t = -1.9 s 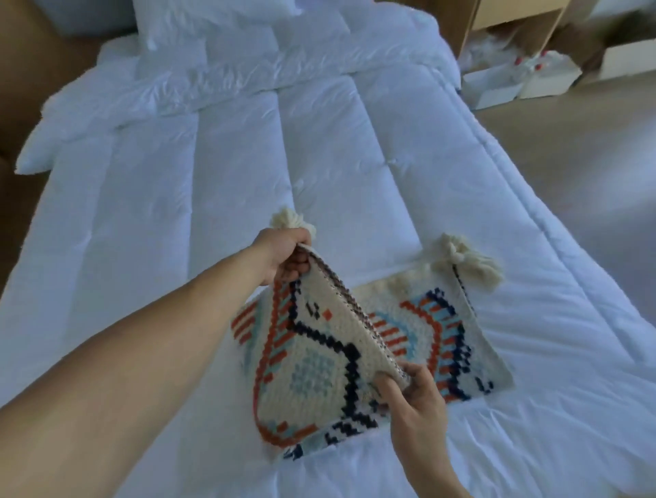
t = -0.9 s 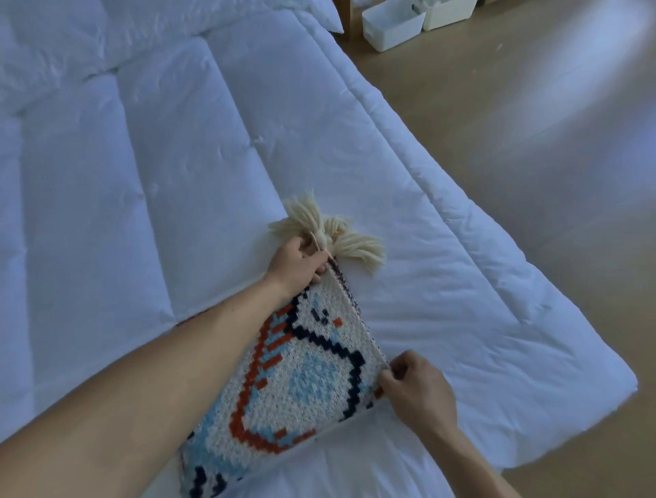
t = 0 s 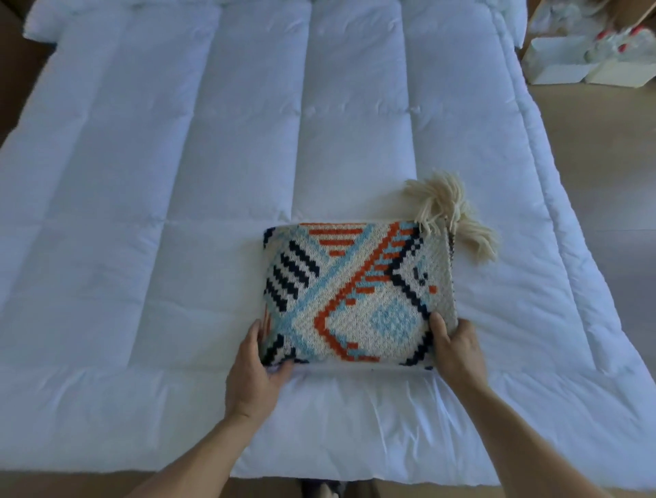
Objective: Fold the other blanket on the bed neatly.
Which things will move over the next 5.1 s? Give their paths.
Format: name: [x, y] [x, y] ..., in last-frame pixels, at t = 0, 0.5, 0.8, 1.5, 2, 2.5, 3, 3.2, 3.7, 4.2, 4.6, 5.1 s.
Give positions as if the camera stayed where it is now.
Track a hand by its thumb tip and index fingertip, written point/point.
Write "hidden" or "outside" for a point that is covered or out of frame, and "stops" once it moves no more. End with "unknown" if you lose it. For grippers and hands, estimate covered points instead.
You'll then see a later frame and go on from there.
left hand: [298, 358]/[260, 318] [256, 345]/[243, 319] [266, 356]/[251, 319] [281, 271]/[273, 244] [313, 242]/[292, 247] [299, 221]/[282, 222] [288, 252]/[269, 255] [286, 254]/[264, 256] [283, 282]/[267, 288] [293, 305]/[264, 296] [336, 265]/[331, 229] [338, 266]/[323, 234]
right hand: [433, 314]/[445, 329] [438, 311]/[448, 335] [442, 319]/[450, 336] [409, 270]/[429, 243] [391, 237]/[401, 234] [391, 218]/[406, 230] [388, 222]/[405, 230] [389, 223]/[402, 212] [402, 277]/[438, 285] [411, 291]/[443, 309] [349, 285]/[350, 248] [385, 253]/[412, 224]

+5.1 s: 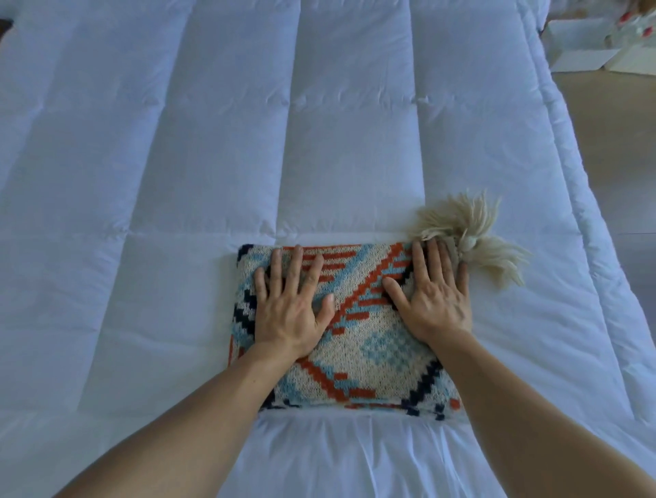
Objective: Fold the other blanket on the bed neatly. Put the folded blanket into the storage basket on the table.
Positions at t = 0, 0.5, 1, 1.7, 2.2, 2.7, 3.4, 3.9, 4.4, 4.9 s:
patterned knit blanket with tassels: [351, 324] [348, 326] [346, 328] [348, 330] [349, 330] [355, 325] outside hidden hidden hidden
left hand: [330, 292]/[313, 251] [336, 397]/[329, 306] [329, 382]/[308, 293] [284, 269]/[244, 237] [276, 301]/[264, 301] [277, 301]/[274, 295] [226, 301]/[247, 269] unknown
right hand: [387, 275]/[419, 239] [348, 388]/[365, 309] [364, 382]/[385, 307] [405, 294]/[442, 249] [404, 300]/[432, 310] [433, 298]/[450, 285] outside unknown

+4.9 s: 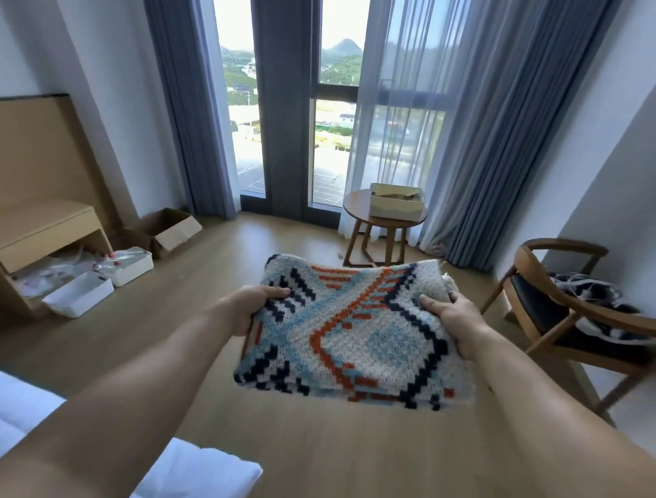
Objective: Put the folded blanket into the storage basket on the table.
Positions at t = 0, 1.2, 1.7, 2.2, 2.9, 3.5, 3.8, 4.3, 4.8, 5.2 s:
patterned knit blanket with tassels: [354, 331] [375, 221] [374, 194] [398, 179] [393, 169] [383, 178] [383, 182] [400, 191] [399, 189] [398, 196]
left hand: [292, 297]/[284, 306] [342, 200]/[336, 206] [349, 174]/[344, 180] [376, 163]/[371, 169] [376, 157]/[372, 161] [368, 166]/[365, 171] [371, 170]/[366, 175] [383, 187]/[379, 190] [388, 188]/[382, 179] [388, 195]/[383, 192]
right hand: [416, 297]/[429, 292] [412, 204]/[431, 202] [408, 185]/[424, 181] [426, 172]/[439, 167] [416, 162]/[422, 161] [401, 177]/[404, 183] [399, 185]/[402, 190] [418, 188]/[424, 193] [412, 189]/[418, 181] [407, 193]/[414, 189]

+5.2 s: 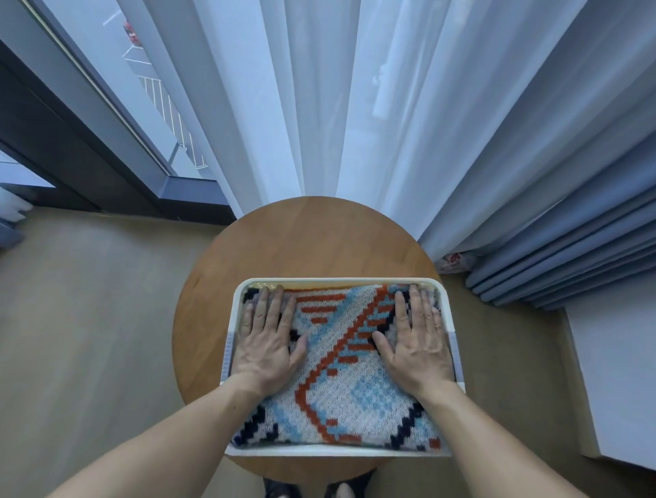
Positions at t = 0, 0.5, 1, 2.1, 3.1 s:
left hand: [305, 335]/[289, 296] [312, 341]/[295, 295] [321, 428]/[322, 348] [317, 362]/[305, 316] [282, 399]/[279, 349]
right hand: [377, 329]/[405, 289] [369, 330]/[393, 290] [355, 413]/[361, 348] [352, 365]/[369, 318] [386, 409]/[398, 371]

